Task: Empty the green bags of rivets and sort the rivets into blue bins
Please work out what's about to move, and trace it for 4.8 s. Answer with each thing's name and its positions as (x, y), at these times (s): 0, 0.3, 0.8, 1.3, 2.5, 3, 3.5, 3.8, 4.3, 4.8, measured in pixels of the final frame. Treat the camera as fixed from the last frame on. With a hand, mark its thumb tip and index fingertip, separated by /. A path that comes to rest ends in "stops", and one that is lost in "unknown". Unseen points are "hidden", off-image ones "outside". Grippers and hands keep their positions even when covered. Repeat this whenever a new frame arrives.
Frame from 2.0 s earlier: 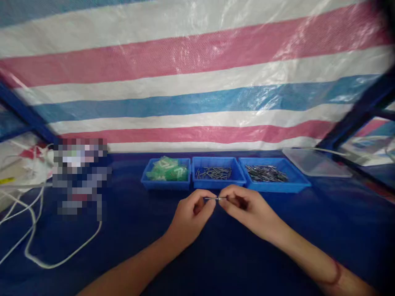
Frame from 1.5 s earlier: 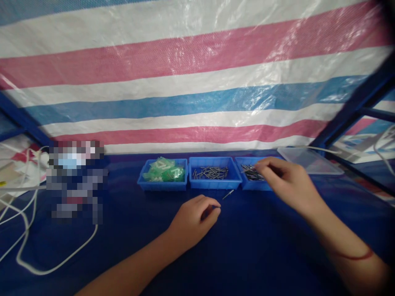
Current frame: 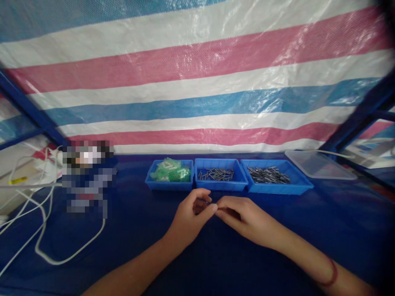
small blue plastic bin: (170, 177) (170, 177) (170, 177) (170, 177) (170, 177) (170, 177) (170, 177) (169, 178) (172, 171) (170, 186)
small blue plastic bin: (220, 175) (220, 175) (220, 175) (220, 175) (220, 175) (220, 175) (220, 175) (220, 175) (215, 170) (213, 172)
small blue plastic bin: (275, 177) (275, 177) (275, 177) (275, 177) (275, 177) (275, 177) (275, 177) (275, 177) (268, 173) (269, 173)
metal rivet: (216, 206) (214, 203) (215, 199) (219, 198) (248, 168) hidden hidden hidden hidden hidden
left hand: (215, 207)/(212, 196) (213, 205)/(213, 204) (213, 204)/(213, 201) (215, 207)/(215, 201) (222, 226)/(227, 224) (225, 240)/(230, 236) (201, 205)/(203, 184) (195, 192)/(197, 178) (193, 179)/(198, 170) (179, 198)/(178, 193)
right hand: (218, 213)/(217, 219) (216, 210)/(217, 218) (218, 204)/(215, 206) (228, 197)/(231, 209) (254, 175)/(247, 174) unknown

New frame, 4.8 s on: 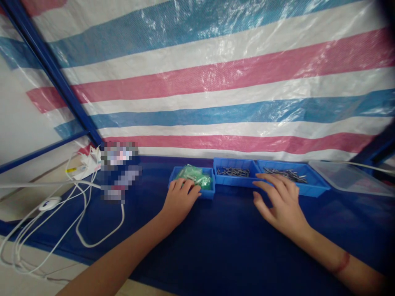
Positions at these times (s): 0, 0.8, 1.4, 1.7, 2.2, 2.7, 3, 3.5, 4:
small blue plastic bin: (193, 183) (246, 195) (264, 195) (268, 198) (296, 197) (320, 197) (331, 192) (221, 178) (188, 169)
bunch of green rivet bags: (194, 177) (234, 195) (239, 195) (237, 202) (257, 216) (262, 218) (260, 217) (253, 223) (251, 220)
left hand: (200, 194)/(199, 190) (234, 214)/(225, 186) (241, 203)/(236, 182) (252, 218)/(230, 180) (266, 244)/(253, 210) (276, 274)/(276, 227) (287, 256)/(275, 212) (218, 203)/(220, 193) (184, 177)/(192, 176)
right hand: (254, 195)/(250, 183) (255, 207)/(257, 182) (251, 208)/(259, 174) (259, 210)/(260, 175) (284, 200)/(282, 167) (303, 198)/(302, 161) (315, 195)/(316, 157) (266, 238)/(257, 187) (265, 248)/(246, 205)

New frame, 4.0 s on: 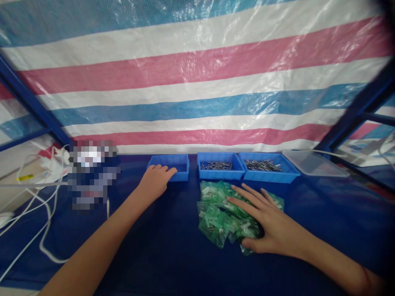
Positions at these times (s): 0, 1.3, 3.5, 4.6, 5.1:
small blue plastic bin: (220, 166) (220, 166) (223, 184) (231, 178) (237, 147)
left hand: (166, 177)/(175, 175) (222, 217)/(222, 197) unknown
right hand: (246, 240)/(228, 200) (234, 201)/(228, 191) (233, 202)/(218, 157) (236, 188)/(223, 150) (236, 159)/(248, 121)

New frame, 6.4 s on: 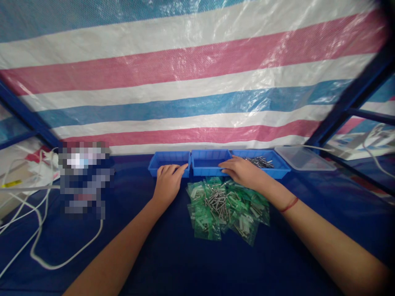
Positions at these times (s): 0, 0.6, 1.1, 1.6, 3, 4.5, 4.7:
small blue plastic bin: (260, 164) (260, 164) (260, 164) (266, 161) (223, 173) (232, 170) (238, 169)
batch of long dark metal rivets: (257, 162) (257, 162) (257, 162) (263, 160) (215, 181) (220, 193) (220, 195)
left hand: (183, 173)/(188, 165) (184, 172)/(190, 165) (192, 176)/(196, 166) (193, 176)/(198, 167) (227, 215)/(222, 180) (220, 201)/(223, 190) (221, 202)/(223, 189)
right hand: (224, 170)/(218, 170) (225, 173)/(219, 171) (274, 156)/(286, 152) (290, 155)/(294, 162) (231, 148)/(233, 148) (232, 150)/(233, 145) (236, 148)/(239, 143)

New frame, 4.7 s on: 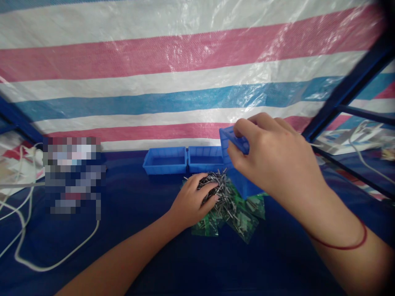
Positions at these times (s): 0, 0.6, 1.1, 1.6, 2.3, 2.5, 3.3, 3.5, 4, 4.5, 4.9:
small blue plastic bin: (165, 160) (165, 160) (165, 160) (166, 160) (169, 160) (170, 159) (164, 158) (165, 157) (173, 159) (171, 158) (168, 159)
small blue plastic bin: (207, 159) (207, 159) (207, 159) (207, 159) (207, 159) (207, 159) (206, 155) (207, 156) (215, 158) (213, 158) (212, 157)
small blue plastic bin: (239, 163) (270, 142) (252, 157) (254, 157) (259, 156) (259, 157) (259, 157) (259, 157) (264, 156) stops
left hand: (217, 198)/(219, 185) (219, 199)/(215, 181) (184, 168)/(184, 158) (180, 169)/(181, 162) (192, 169)/(195, 164) (194, 168)/(196, 163) (187, 164)/(188, 156) (185, 164)/(186, 157) (192, 168)/(193, 162) stops
right hand: (234, 142)/(236, 137) (291, 129)/(293, 127) (274, 153)/(271, 155) (232, 171)/(230, 156) (236, 169)/(228, 160) (235, 168)/(230, 156) (227, 161)/(226, 160) (229, 164)/(227, 162) (236, 166)/(233, 164) (234, 166)/(232, 165) (233, 166)/(229, 160)

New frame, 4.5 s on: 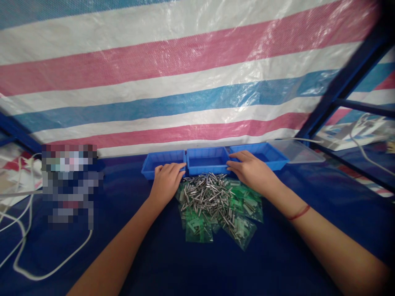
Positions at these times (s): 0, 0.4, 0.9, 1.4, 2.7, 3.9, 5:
small green rivet bag: hidden hidden hidden hidden (248, 189) (204, 178) hidden
left hand: (184, 172)/(186, 166) (185, 171)/(185, 164) (188, 171)/(190, 165) (200, 189)/(201, 173) (223, 225)/(219, 194) (194, 181)/(195, 181) (183, 168)/(182, 158)
right hand: (229, 168)/(227, 167) (228, 168)/(224, 162) (233, 168)/(231, 157) (212, 197)/(211, 170) (249, 194)/(241, 183) (209, 178)/(210, 181) (225, 169)/(222, 161)

